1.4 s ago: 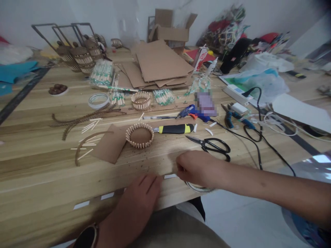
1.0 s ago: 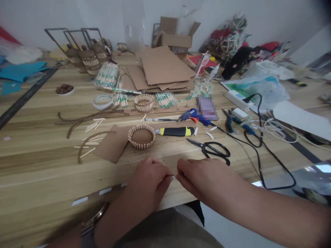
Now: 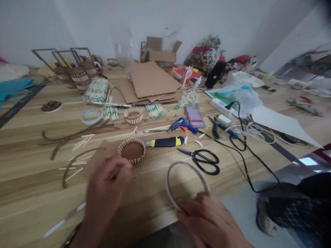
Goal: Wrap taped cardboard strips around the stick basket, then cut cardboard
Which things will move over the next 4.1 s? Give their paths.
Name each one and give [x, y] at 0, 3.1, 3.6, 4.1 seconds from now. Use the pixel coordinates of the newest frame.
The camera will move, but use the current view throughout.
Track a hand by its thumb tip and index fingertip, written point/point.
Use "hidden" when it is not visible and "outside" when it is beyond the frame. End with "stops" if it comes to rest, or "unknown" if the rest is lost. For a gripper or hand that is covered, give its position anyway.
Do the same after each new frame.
taped cardboard strip: [75, 211] [88, 198] [95, 172] [120, 145]
thin white tape roll: [188, 186] [215, 140] stops
left hand: [130, 167]/[134, 175] [105, 195]/[117, 194] [115, 175]/[124, 174] [133, 151]/[129, 163]

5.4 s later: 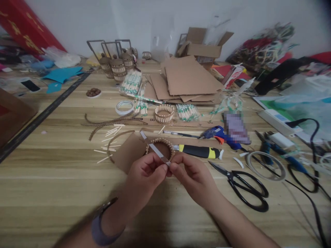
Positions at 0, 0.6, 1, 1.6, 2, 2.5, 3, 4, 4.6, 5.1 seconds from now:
taped cardboard strip: [158, 152] [155, 152] [157, 154] [155, 153] [156, 152] [154, 151] [147, 155] [166, 154] [172, 151] [174, 152]
left hand: [168, 166]/[166, 170] [163, 164]/[161, 169] [162, 167]/[163, 173] [163, 166]/[163, 173] [163, 168]/[163, 175] [164, 168]/[163, 175] [157, 163]/[159, 169] [169, 174]/[170, 177] [167, 167]/[167, 173] [166, 168]/[167, 170]
right hand: [169, 163]/[171, 174] [175, 163]/[172, 163] [171, 163]/[169, 166] [172, 162]/[170, 167] [174, 163]/[169, 168] [174, 164]/[170, 170] [225, 148]/[220, 154] [171, 166]/[175, 170] [169, 162]/[175, 165] [170, 160]/[177, 166]

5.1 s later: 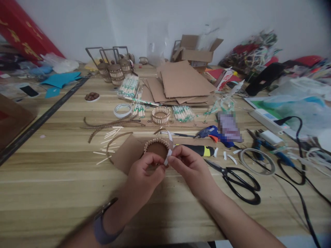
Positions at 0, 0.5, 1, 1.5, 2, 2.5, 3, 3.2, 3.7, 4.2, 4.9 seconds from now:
taped cardboard strip: [170, 150] [164, 149] [158, 147] [143, 150] [147, 149] [170, 151] [174, 157] [180, 161] [184, 164] [178, 150] [169, 149]
left hand: [163, 165]/[164, 168] [159, 161]/[160, 163] [160, 160]/[164, 166] [161, 160]/[164, 168] [161, 160]/[163, 167] [160, 168]/[165, 174] [164, 174]/[168, 184] [167, 179]/[170, 188] [177, 195]/[183, 196] [169, 170]/[171, 173] [164, 166]/[167, 171]
right hand: [166, 157]/[172, 163] [167, 161]/[163, 161] [167, 159]/[165, 162] [168, 160]/[165, 163] [169, 160]/[164, 162] [186, 147]/[182, 152] [227, 137]/[228, 138] [187, 146]/[187, 160] [182, 152]/[186, 157] [164, 167]/[176, 172] [173, 158]/[173, 162]

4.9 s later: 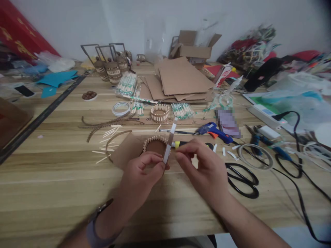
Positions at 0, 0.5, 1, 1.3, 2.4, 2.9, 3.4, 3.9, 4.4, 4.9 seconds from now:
taped cardboard strip: [169, 146] [156, 150] [152, 151] [153, 152] [188, 199] [190, 130] [153, 145] [145, 145] [151, 151] [152, 153]
left hand: [163, 163]/[167, 168] [161, 164]/[167, 171] [162, 168]/[167, 174] [163, 167]/[166, 174] [178, 199]/[161, 216] [121, 162]/[123, 146] [163, 154]/[165, 155] [158, 154]/[160, 156] [160, 157]/[166, 161] [160, 159]/[167, 162]
right hand: [173, 155]/[173, 159] [170, 161]/[165, 163] [170, 164]/[165, 167] [172, 164]/[165, 168] [217, 165]/[197, 163] [193, 142]/[189, 148] [171, 153]/[168, 157] [176, 154]/[171, 156] [173, 155]/[168, 157] [173, 155]/[168, 158]

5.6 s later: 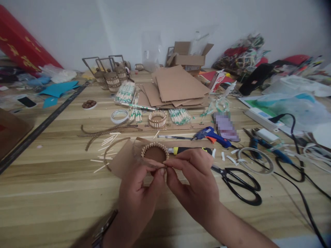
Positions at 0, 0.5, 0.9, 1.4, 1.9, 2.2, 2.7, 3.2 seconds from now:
taped cardboard strip: [149, 161] [151, 162] [146, 157] [153, 161] [149, 156] [152, 155] [150, 156] [152, 159]
left hand: [158, 168]/[164, 171] [161, 169]/[166, 175] [152, 161]/[152, 166] [150, 158]/[149, 161] [159, 167]/[162, 167] [156, 167]/[160, 170] [159, 164]/[162, 169] [161, 167]/[166, 171]
right hand: [171, 163]/[165, 167] [174, 164]/[168, 170] [225, 136]/[223, 143] [193, 150]/[187, 149] [166, 165]/[168, 175] [165, 166]/[166, 177] [169, 165]/[165, 168] [173, 164]/[168, 166]

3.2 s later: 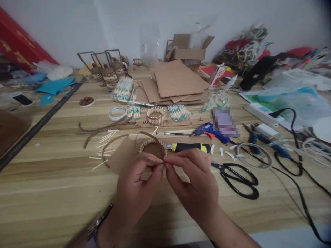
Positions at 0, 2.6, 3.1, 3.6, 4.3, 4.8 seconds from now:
taped cardboard strip: [149, 156] outside outside outside outside [255, 215]
round stick basket with cardboard base: [153, 151] [153, 151] [153, 151] [153, 151] [162, 167] [159, 172]
left hand: [158, 164]/[163, 167] [202, 237]/[203, 246] unknown

